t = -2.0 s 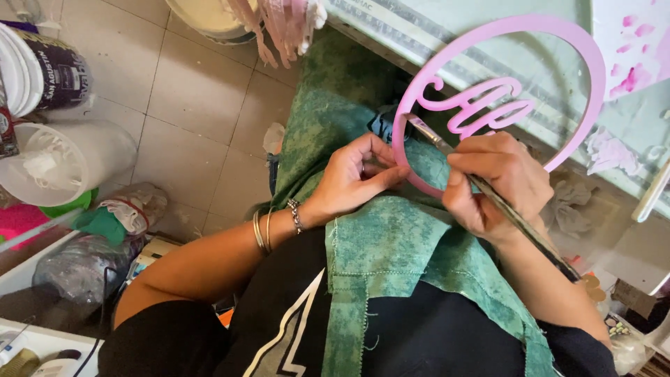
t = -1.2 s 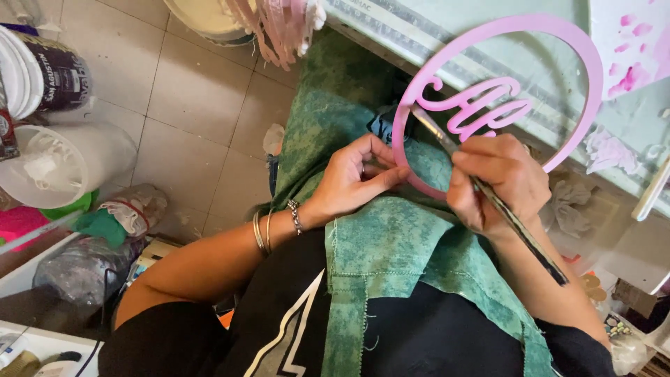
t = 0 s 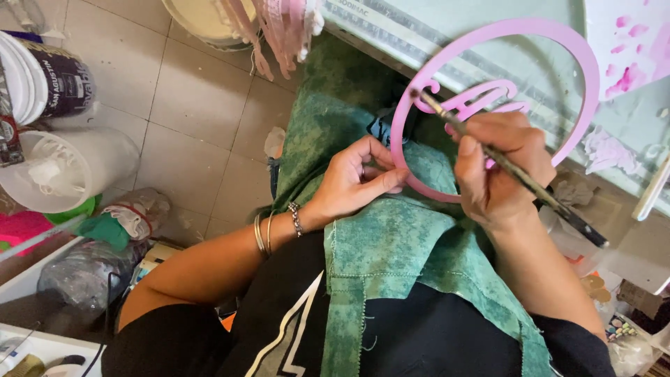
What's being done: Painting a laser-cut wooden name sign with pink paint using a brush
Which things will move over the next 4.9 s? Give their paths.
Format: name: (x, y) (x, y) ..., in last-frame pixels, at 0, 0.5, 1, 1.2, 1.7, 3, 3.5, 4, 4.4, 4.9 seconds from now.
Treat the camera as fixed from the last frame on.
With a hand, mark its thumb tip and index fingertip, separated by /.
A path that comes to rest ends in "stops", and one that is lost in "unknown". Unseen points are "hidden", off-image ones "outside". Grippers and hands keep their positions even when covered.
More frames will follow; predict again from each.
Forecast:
pink round Alma name sign: (494, 108) (494, 110) (498, 99) (499, 102) (506, 110) (510, 117) (500, 92) (495, 95) (489, 87) (497, 98)
long flat paintbrush: (507, 165) (552, 189) (624, 225) (645, 236) (636, 229) (631, 224) (585, 260) (572, 276) (561, 275) (505, 276)
left hand: (402, 177)/(392, 167) (402, 175)/(392, 166) (406, 175)/(393, 165) (409, 176)/(402, 163) (421, 188)/(417, 159) (405, 159)/(409, 149) (427, 187)/(426, 168) (402, 158)/(401, 140) (415, 183)/(419, 156) (431, 190)/(425, 169)
right hand: (472, 141)/(475, 130) (534, 173)/(540, 155) (668, 254)/(645, 227) (628, 247)/(627, 234) (631, 261)/(619, 244) (617, 232)/(627, 215) (574, 247)/(583, 237) (558, 252)/(551, 241) (542, 253)/(538, 245) (477, 241)/(481, 240)

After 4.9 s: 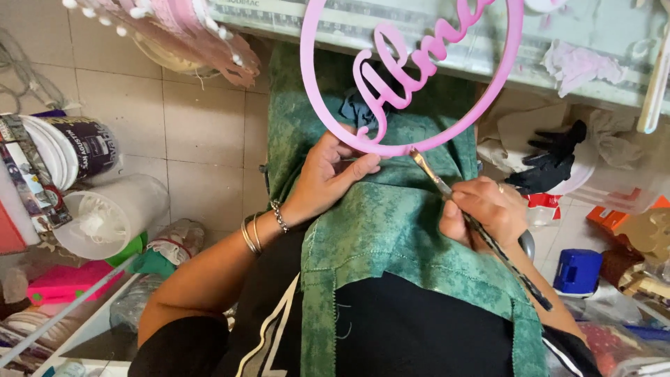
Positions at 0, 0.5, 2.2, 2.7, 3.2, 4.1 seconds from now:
pink round Alma name sign: (411, 48) (410, 53) (395, 67) (393, 60) (401, 69) (393, 78)
long flat paintbrush: (482, 230) (461, 228) hidden hidden hidden outside
left hand: (373, 160)/(367, 141) (362, 154)/(363, 143) (311, 126)/(325, 113) (341, 145)/(350, 140) (342, 137)/(346, 133) (314, 113)/(315, 112)
right hand: (446, 201)/(451, 199) (428, 204)/(433, 198) unknown

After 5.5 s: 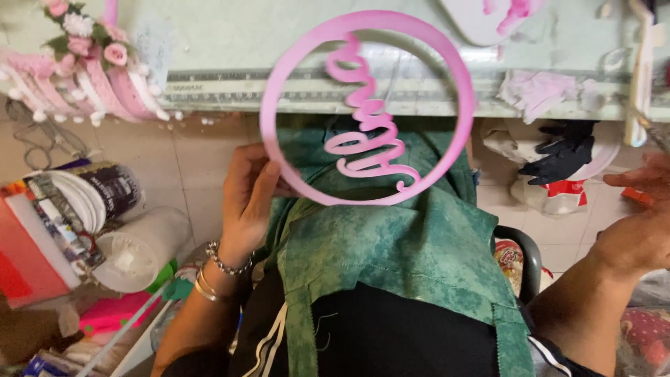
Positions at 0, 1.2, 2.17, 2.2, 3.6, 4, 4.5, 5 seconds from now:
pink round Alma name sign: (367, 109) (336, 120) (355, 113) stops
long flat paintbrush: (657, 136) (606, 85) (629, 110) (621, 123) (469, 195) (469, 192) (465, 203) (463, 204)
left hand: (273, 166)/(278, 157) (266, 183)/(280, 180) (303, 191)/(316, 186) stops
right hand: outside/(646, 160) (582, 56)/(591, 52) (642, 136)/(642, 118) (645, 148)/(640, 133) (413, 161)/(413, 168) (413, 159)/(420, 155) (410, 167)/(414, 171) (408, 167)/(418, 166)

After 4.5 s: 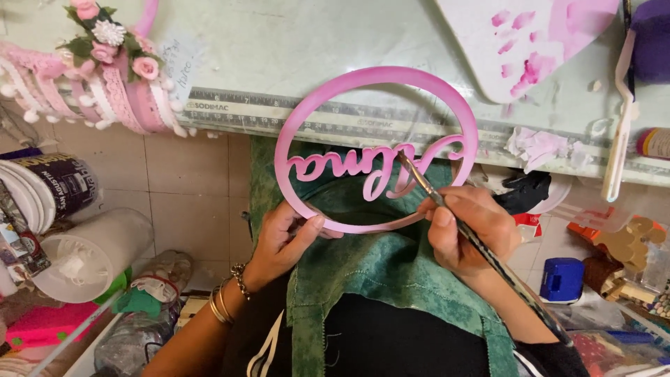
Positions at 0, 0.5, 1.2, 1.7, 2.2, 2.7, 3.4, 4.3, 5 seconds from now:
long flat paintbrush: (483, 248) (481, 250) (480, 247) (484, 255) (500, 262) (591, 218) (595, 167) (466, 247) (464, 258)
right hand: (433, 209)/(431, 211) (432, 209)/(436, 207) (433, 206)/(435, 203) (436, 211)/(438, 210) (450, 218)/(454, 212) (569, 189)/(573, 182) (577, 129)/(584, 125) (438, 204)/(444, 208) (432, 207)/(436, 214)

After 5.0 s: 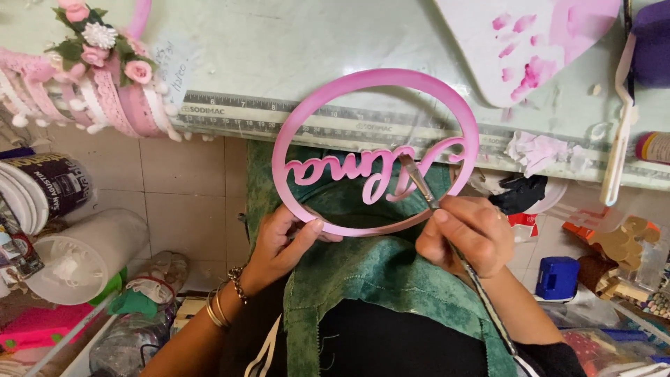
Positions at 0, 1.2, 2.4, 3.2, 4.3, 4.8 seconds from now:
long flat paintbrush: (466, 264) (484, 254) (478, 260) (474, 266) (481, 267) (463, 258)
right hand: (433, 212)/(438, 219) (437, 219)/(441, 213) (437, 222)/(441, 216) (433, 227)/(437, 223) (440, 226)/(446, 222) (429, 221)/(442, 219)

